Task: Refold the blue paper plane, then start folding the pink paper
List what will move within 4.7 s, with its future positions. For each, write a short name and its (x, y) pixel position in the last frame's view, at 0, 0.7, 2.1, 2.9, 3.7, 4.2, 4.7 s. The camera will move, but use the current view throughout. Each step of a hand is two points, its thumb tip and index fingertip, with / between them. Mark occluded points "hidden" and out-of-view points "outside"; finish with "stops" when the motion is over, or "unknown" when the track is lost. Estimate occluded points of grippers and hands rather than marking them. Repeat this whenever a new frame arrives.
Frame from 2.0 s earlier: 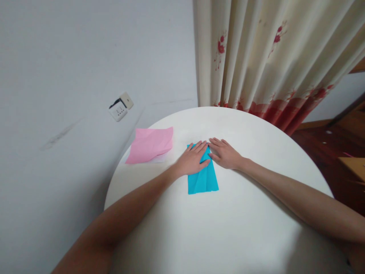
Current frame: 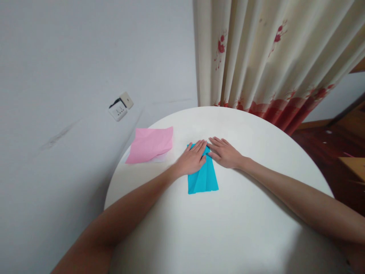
right hand: (209, 155)/(206, 144) (209, 154)/(205, 144) (209, 153)/(207, 142) (209, 153)/(207, 142) (212, 160)/(207, 159) (211, 173)/(203, 145) (209, 180)/(201, 148)

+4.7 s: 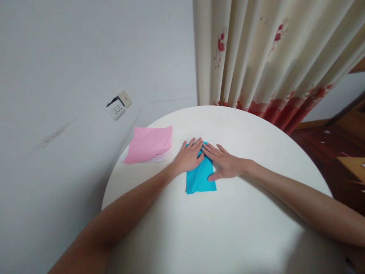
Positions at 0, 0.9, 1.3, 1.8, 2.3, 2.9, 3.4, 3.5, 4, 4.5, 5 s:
blue paper: (201, 168) (201, 169) (201, 169) (201, 169) (201, 169) (201, 169) (201, 167) (201, 166) (201, 164) (205, 171) (207, 177)
right hand: (208, 180)/(201, 148) (208, 156)/(205, 143) unknown

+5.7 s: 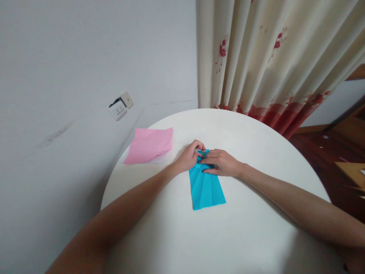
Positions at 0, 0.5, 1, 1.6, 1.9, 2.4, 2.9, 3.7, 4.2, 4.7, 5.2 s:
blue paper: (206, 180) (206, 179) (206, 175) (210, 176) (210, 176) (211, 173) (211, 173) (212, 186) (212, 185) stops
left hand: (198, 155)/(202, 151) (198, 153)/(202, 144) (204, 152)/(207, 146) (207, 161)/(214, 154) (208, 161)/(214, 153) (208, 160)/(211, 147) (209, 163)/(210, 147) (211, 173)/(213, 158) (211, 174)/(210, 157) (211, 175)/(214, 161) (211, 174)/(211, 157)
right hand: (204, 172)/(200, 165) (206, 163)/(201, 163) (223, 142)/(222, 146) (221, 147)/(221, 146) (216, 150)/(211, 145) (208, 159)/(208, 145) (208, 157)/(208, 144) (210, 167)/(210, 153) (211, 167)/(210, 153) (218, 164)/(213, 151) (212, 167)/(212, 153)

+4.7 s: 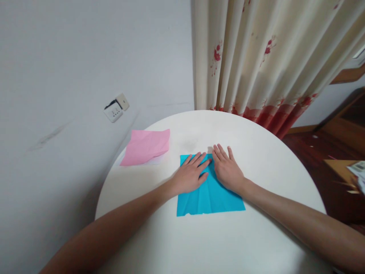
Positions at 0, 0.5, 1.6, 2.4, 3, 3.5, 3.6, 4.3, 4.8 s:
left hand: (208, 174)/(211, 161) (208, 174)/(208, 157) (207, 175)/(211, 161) (208, 175)/(210, 160) (207, 174)/(203, 154) (203, 169)/(203, 154) (203, 169)/(203, 155) unknown
right hand: (215, 164)/(210, 152) (209, 167)/(209, 153) (226, 151)/(223, 149) (223, 150)/(225, 146) (219, 157)/(218, 145) (216, 171)/(203, 163) (213, 176)/(202, 166) (216, 169)/(217, 150) (214, 163)/(214, 151)

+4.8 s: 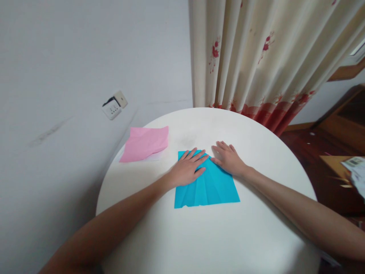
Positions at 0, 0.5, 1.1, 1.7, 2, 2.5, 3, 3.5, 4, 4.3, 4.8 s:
left hand: (206, 169)/(210, 156) (207, 170)/(210, 156) (204, 167)/(206, 152) (205, 167)/(204, 151) (203, 163)/(200, 148) (204, 166)/(204, 152) (200, 166)/(205, 153) (199, 160)/(200, 149) (202, 165)/(205, 153) (203, 163)/(203, 150) (203, 168)/(206, 154)
right hand: (212, 159)/(212, 147) (214, 157)/(211, 148) (204, 167)/(202, 154) (203, 168)/(202, 154) (203, 169)/(202, 155) (202, 170)/(202, 154) (206, 166)/(204, 153) (207, 166)/(204, 153) unknown

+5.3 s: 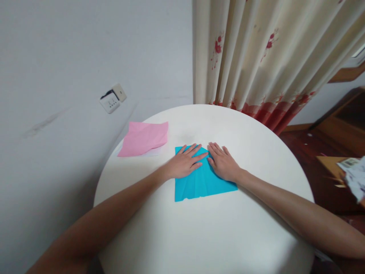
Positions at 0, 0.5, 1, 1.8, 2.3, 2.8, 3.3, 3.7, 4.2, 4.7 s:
right hand: (208, 158)/(207, 146) (213, 155)/(211, 145) (211, 155)/(211, 145) (210, 158)/(204, 148) (210, 158)/(205, 149) (210, 158)/(206, 149) (214, 149)/(211, 150) (213, 147)/(207, 154) (208, 158)/(199, 159) (205, 162)/(199, 161)

